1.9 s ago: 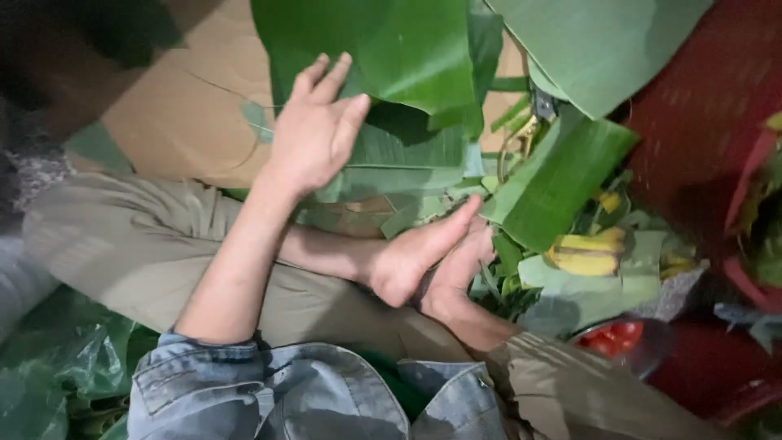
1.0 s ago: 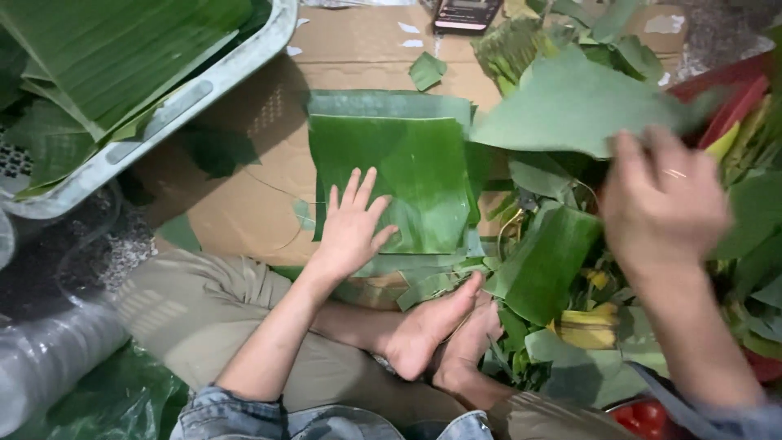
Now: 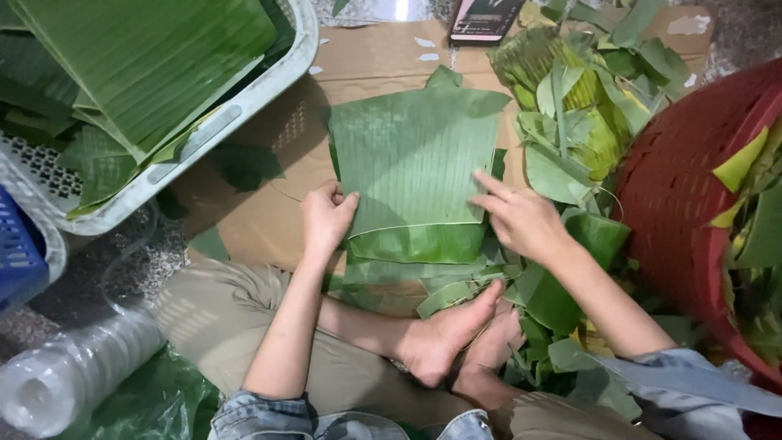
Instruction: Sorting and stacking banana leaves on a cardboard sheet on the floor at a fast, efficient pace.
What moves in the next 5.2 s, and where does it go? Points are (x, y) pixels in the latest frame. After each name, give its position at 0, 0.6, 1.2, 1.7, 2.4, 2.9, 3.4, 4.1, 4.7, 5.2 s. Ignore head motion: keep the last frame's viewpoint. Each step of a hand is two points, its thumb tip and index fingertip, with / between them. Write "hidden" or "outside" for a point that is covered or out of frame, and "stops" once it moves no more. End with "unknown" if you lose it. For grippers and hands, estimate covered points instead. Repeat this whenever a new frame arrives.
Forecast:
pale grey-green banana leaf: (415, 159) (413, 136) stops
light green square banana leaf: (574, 271) (584, 271) (478, 349) (446, 263) (425, 222) (422, 225) (403, 197) (348, 274) stops
large rectangular banana leaf: (147, 61) (147, 61) (147, 61) (147, 61) (147, 61) (147, 61) (147, 61) (147, 61) (132, 14) (527, 178)
left hand: (355, 199)/(348, 203) (371, 209)/(359, 186) (406, 255)/(415, 226) (380, 272)/(387, 238) (441, 246)/(450, 207) (446, 248)/(448, 213) (451, 243)/(453, 209) (385, 189)/(366, 154) (201, 101)/(165, 87) (458, 262)/(461, 269)
right hand: (497, 208)/(480, 196) (611, 291)/(587, 265) outside (505, 238)/(502, 240) (484, 223)/(490, 221) (402, 196)/(390, 177) (366, 190)/(367, 187) (595, 217)/(616, 196) (566, 265)/(561, 226) (583, 224)/(569, 221)

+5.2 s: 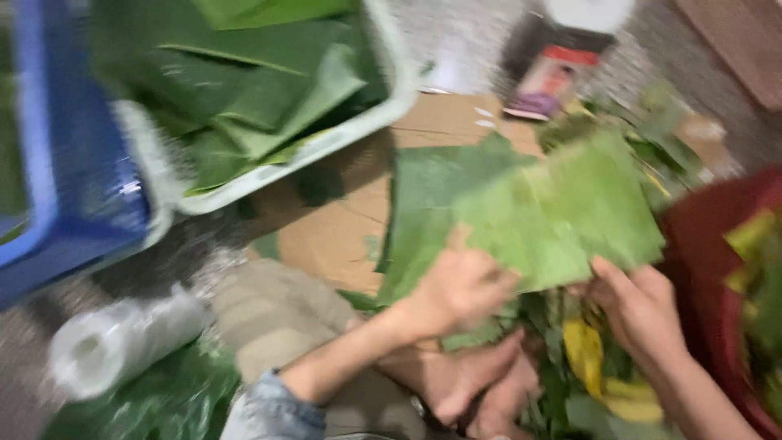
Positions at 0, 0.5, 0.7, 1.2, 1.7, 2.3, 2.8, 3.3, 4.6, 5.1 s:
large rectangular banana leaf: (562, 214) (619, 197) (637, 190) (600, 187) stops
dark green tapered banana leaf: hidden (280, 78) (257, 104) (503, 167) (474, 237) (454, 228) (446, 230) (448, 227) (399, 276) (399, 276)
bright green banana leaf: hidden (312, 3) (312, 3) (312, 3) (312, 3) (312, 3) (312, 3) (312, 3) (312, 3) outside
left hand: (496, 276)/(500, 281) (263, 157)/(254, 136) (244, 152)/(240, 149) (411, 229)/(426, 218) (434, 262)/(426, 249) (440, 288)/(464, 241) (439, 299)/(475, 254) (409, 241)/(390, 206) (270, 71)/(267, 56) (272, 25)/outside
right hand: (604, 266)/(591, 264) (640, 260)/(629, 273) (641, 251)/(631, 241) (527, 276)/(523, 243) (499, 280)/(516, 257) (499, 274)/(499, 272) (490, 278)/(496, 279) (494, 272)/(497, 267) (509, 279)/(514, 258) (512, 281)/(515, 260)

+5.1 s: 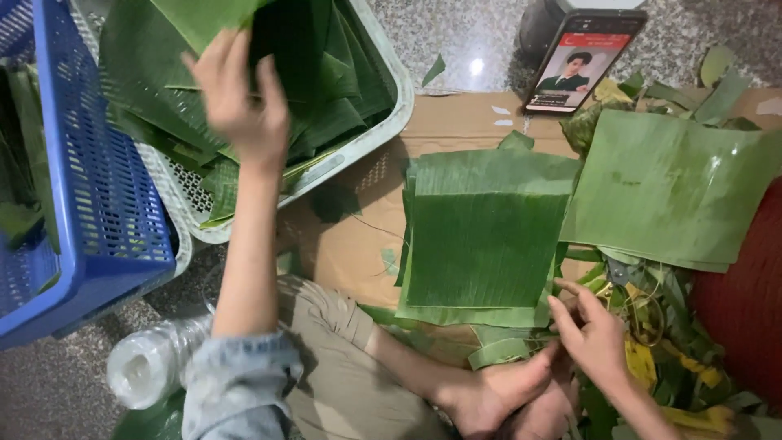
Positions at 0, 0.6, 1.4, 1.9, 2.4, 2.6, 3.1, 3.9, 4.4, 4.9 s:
bright green banana leaf: (214, 22) (511, 265) (496, 234) (484, 236) stops
ribbed green banana leaf: (280, 136) (280, 136) (280, 136) (280, 136) (280, 136) (280, 136) (267, 92) (286, 111) (439, 224) (490, 247)
small banana leaf with pale underside: (270, 73) (270, 73) (270, 73) (270, 73) (270, 73) (270, 73) (269, 54) (274, 85) stops
bright green ribbed banana leaf: (230, 31) (230, 31) (230, 31) (230, 31) (230, 31) (230, 31) (232, 24) (237, 55) stops
left hand: (269, 62)/(248, 30) (445, 291)/(452, 300) (429, 249)/(447, 240) (351, 190)/(354, 163) (295, 144)/(264, 102) (273, 136)/(243, 111) (196, 120)/(165, 71) (235, 114)/(245, 127) (464, 286)/(466, 302) (423, 274)/(418, 265)
right hand: (552, 307)/(556, 281) (627, 277)/(550, 273) (520, 301)/(515, 297) (502, 324)/(499, 335) (503, 339)/(502, 353) (504, 340)/(502, 350) (506, 343)/(501, 348) (504, 347)/(497, 350) (512, 310)/(499, 293) (538, 295)/(544, 284)

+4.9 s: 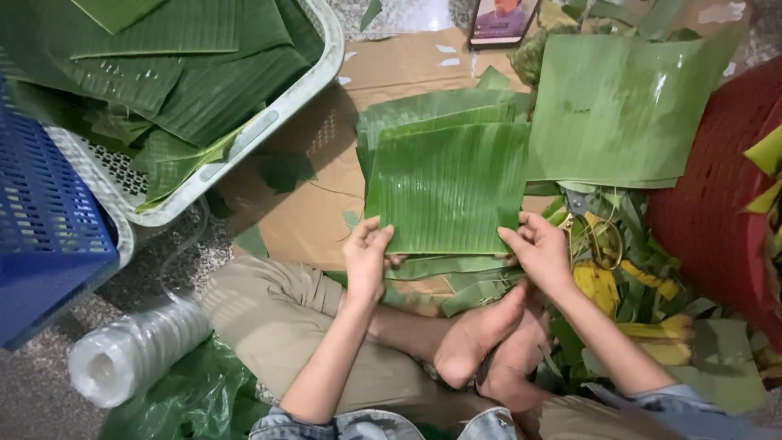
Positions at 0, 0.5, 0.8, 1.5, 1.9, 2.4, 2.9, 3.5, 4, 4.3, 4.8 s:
ribbed green banana leaf: (448, 189) (454, 293) (461, 274) (458, 187) (453, 187) (525, 158) stops
small banana leaf with pale underside: (171, 31) (171, 31) (171, 31) (171, 31) (171, 31) (171, 31) (171, 31) (216, 29) (441, 224) (467, 258) (693, 318)
left hand: (388, 229)/(383, 220) (382, 225)/(371, 234) (379, 224)/(376, 235) (364, 209)/(372, 220) (427, 249)/(436, 219) (345, 201)/(332, 167) (216, 62)/(202, 27) (176, 95)/(180, 110) (369, 261)/(381, 256) (375, 281)/(381, 275) (531, 145)/(521, 138)
right hand: (505, 233)/(510, 222) (526, 248)/(516, 254) (526, 244)/(523, 247) (510, 225)/(512, 222) (511, 228)/(512, 224) (523, 229)/(531, 226) (526, 231)/(524, 226) (516, 238)/(534, 204) (510, 260)/(515, 238) (540, 288)/(534, 271) (704, 308)/(712, 277)

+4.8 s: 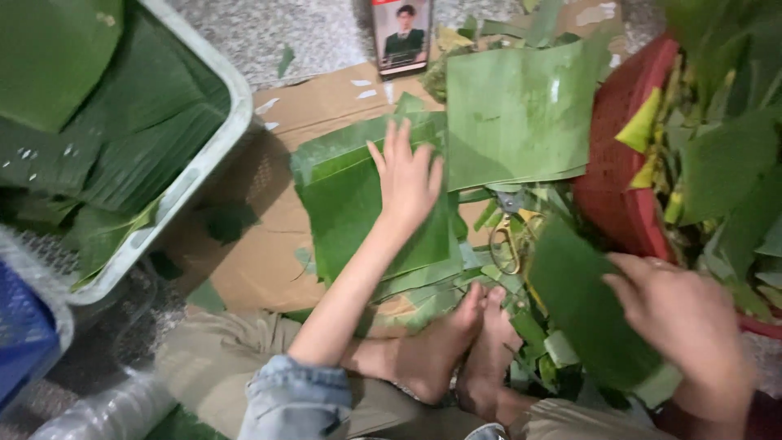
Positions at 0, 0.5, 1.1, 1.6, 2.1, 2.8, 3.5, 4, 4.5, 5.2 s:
small banana leaf with pale underside: (593, 306) (533, 341) (512, 311) (497, 332) stops
dark green wide banana leaf: (49, 153) (49, 153) (49, 153) (137, 145) (400, 325) (377, 214) (434, 243) (516, 284) stops
bright green ribbed banana leaf: (55, 59) (55, 59) (55, 59) (55, 59) (55, 59) (55, 59) (62, 89) (196, 213) (407, 282) (377, 204)
left hand: (439, 163)/(428, 158) (449, 154)/(436, 131) (101, 181)/(50, 159) (55, 284)/outside (276, 395)/(274, 375) (307, 210)/(302, 193) (115, 157)/(76, 124) (202, 305)/(214, 270) (306, 309)/(332, 300) (373, 248)/(368, 213)
right hand: (619, 287)/(620, 255) (532, 295)/(548, 250) (515, 294)/(531, 283) (474, 285)/(477, 223) (442, 323)/(436, 299) (436, 212)/(442, 187) unknown

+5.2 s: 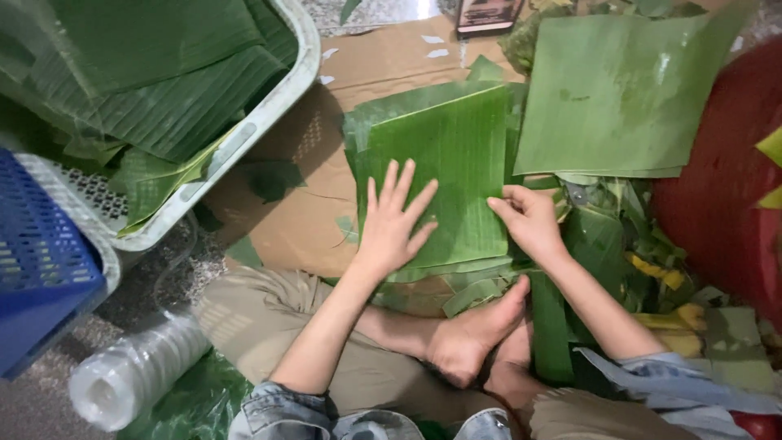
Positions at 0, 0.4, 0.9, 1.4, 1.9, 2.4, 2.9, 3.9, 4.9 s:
large rectangular banana leaf: (613, 94) (613, 94) (596, 100) (596, 147) (434, 145) (429, 132) stops
pale green rectangular banana leaf: hidden hidden hidden (631, 94) (631, 94) (631, 94) (628, 91) (434, 227) (488, 191)
left hand: (429, 222)/(432, 185) (437, 225)/(438, 189) (437, 225)/(438, 185) (419, 206)/(420, 175) (388, 185)/(387, 166) (424, 204)/(426, 186) (421, 207)/(426, 194) (382, 208)/(371, 205) (360, 216)/(363, 214)
right hand: (494, 205)/(496, 196) (584, 174)/(607, 150) (660, 118)/(688, 70) (686, 201)/(707, 187) (510, 163)/(511, 157) (577, 176)/(580, 139) (544, 129)/(566, 124) (511, 202)/(515, 190) (573, 195)/(579, 185)

